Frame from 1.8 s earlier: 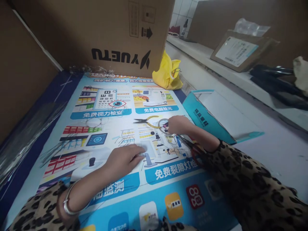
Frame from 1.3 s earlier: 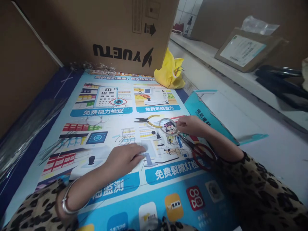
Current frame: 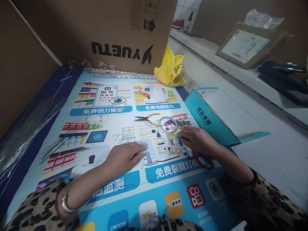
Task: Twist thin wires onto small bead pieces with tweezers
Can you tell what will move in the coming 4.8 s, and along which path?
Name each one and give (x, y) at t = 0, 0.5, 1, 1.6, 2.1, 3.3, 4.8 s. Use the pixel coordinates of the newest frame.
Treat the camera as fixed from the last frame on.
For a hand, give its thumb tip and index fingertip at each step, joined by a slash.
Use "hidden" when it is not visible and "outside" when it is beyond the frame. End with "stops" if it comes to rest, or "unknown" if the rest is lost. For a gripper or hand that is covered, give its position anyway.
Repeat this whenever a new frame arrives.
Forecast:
thin silver wire piece: hidden hidden (147, 151) (138, 146) (136, 140) (132, 140) (123, 133)
left hand: (143, 154)/(146, 151) (144, 154)/(145, 151) (144, 151)/(147, 152) (139, 144)/(136, 150) (131, 143)/(130, 148) (132, 140)/(131, 141) (121, 132)/(120, 133)
right hand: (182, 137)/(181, 141) (185, 133)/(182, 135) (168, 140)/(164, 142) (154, 141)/(150, 140) (154, 140)/(149, 138) (135, 143)/(137, 142) (145, 138)/(144, 138)

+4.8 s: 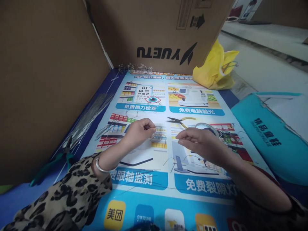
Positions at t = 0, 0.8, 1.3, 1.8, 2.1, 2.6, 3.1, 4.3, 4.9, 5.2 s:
thin silver wire piece: (156, 131) (152, 132) (150, 123) (149, 121) (150, 122) (162, 134) (169, 136) (174, 142) (177, 143) (180, 157)
left hand: (155, 130)/(154, 131) (148, 131)/(149, 132) (147, 121)/(146, 123) (145, 118)/(145, 119) (145, 119)/(145, 120) (160, 135)/(160, 136) (167, 136)/(167, 136) (171, 143)/(172, 143) (177, 142)/(176, 147) (185, 152)/(181, 161)

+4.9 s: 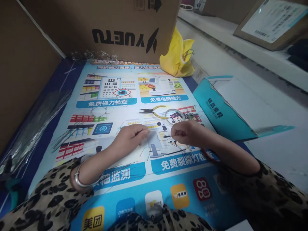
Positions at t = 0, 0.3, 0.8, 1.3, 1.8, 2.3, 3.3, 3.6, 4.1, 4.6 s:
thin silver wire piece: (149, 132) (152, 145) (151, 130) (151, 129) (149, 131) (148, 132) (149, 131) (151, 134) (140, 125) (139, 125)
left hand: (149, 131)/(149, 137) (155, 139)/(153, 148) (141, 135)/(143, 137) (142, 133)/(145, 134) (141, 134)/(145, 137) (147, 132)/(146, 135) (149, 130)/(145, 133) (150, 134)/(147, 136) (138, 122)/(135, 127) (138, 123)/(135, 127)
right hand: (178, 135)/(177, 139) (166, 130)/(166, 136) (158, 133)/(159, 137) (158, 129)/(157, 132) (154, 132)/(153, 136) (151, 134)/(153, 134) (150, 132)/(153, 133) (151, 137)/(154, 136) (168, 117)/(169, 122) (184, 121)/(186, 125)

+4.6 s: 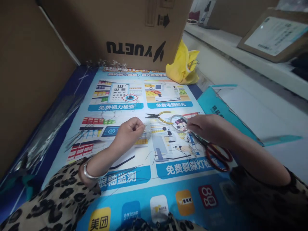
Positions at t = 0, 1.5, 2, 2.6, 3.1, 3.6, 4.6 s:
thin silver wire piece: (146, 129) (159, 146) (175, 141) (180, 142) (162, 132) (153, 125) (153, 125)
left hand: (145, 127)/(142, 130) (157, 145)/(155, 148) (173, 142)/(171, 145) (176, 141)/(178, 145) (153, 135)/(155, 136) (149, 126)/(152, 127) (152, 124)/(150, 127)
right hand: (189, 126)/(191, 131) (197, 145)/(198, 144) (193, 147)/(192, 144) (185, 148)/(185, 147) (166, 138)/(166, 139) (153, 127)/(154, 127) (154, 124)/(156, 126)

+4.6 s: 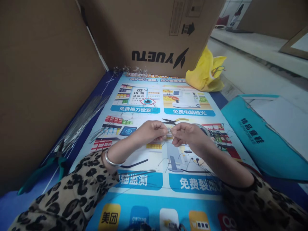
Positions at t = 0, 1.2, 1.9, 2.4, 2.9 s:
thin silver wire piece: (170, 132) (143, 124) (156, 129) (171, 136) (158, 132)
left hand: (168, 131)/(166, 133) (135, 126)/(137, 129) (148, 132)/(149, 135) (162, 144)/(168, 146) (150, 135)/(150, 140)
right hand: (171, 131)/(173, 133) (177, 138)/(176, 141) (177, 138)/(175, 141) (176, 138)/(173, 137) (180, 137)/(176, 138)

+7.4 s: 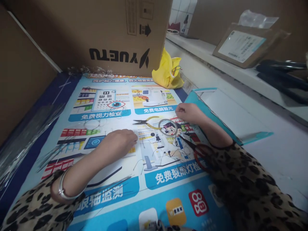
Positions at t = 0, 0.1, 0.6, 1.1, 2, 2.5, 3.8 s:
thin silver wire piece: (138, 137) (143, 135) (144, 138) (142, 138) (144, 138) (144, 141) (142, 139)
left hand: (134, 142)/(134, 144) (136, 139)/(139, 136) (140, 140)/(147, 139) (140, 138)/(139, 142) (144, 138)/(141, 142) (143, 141)/(140, 144) (140, 140)/(138, 143)
right hand: (178, 114)/(177, 115) (171, 121)/(170, 122) (149, 141)/(150, 140) (142, 141)/(145, 140) (141, 138)/(146, 139) (141, 141)/(146, 142) (189, 118)/(188, 119)

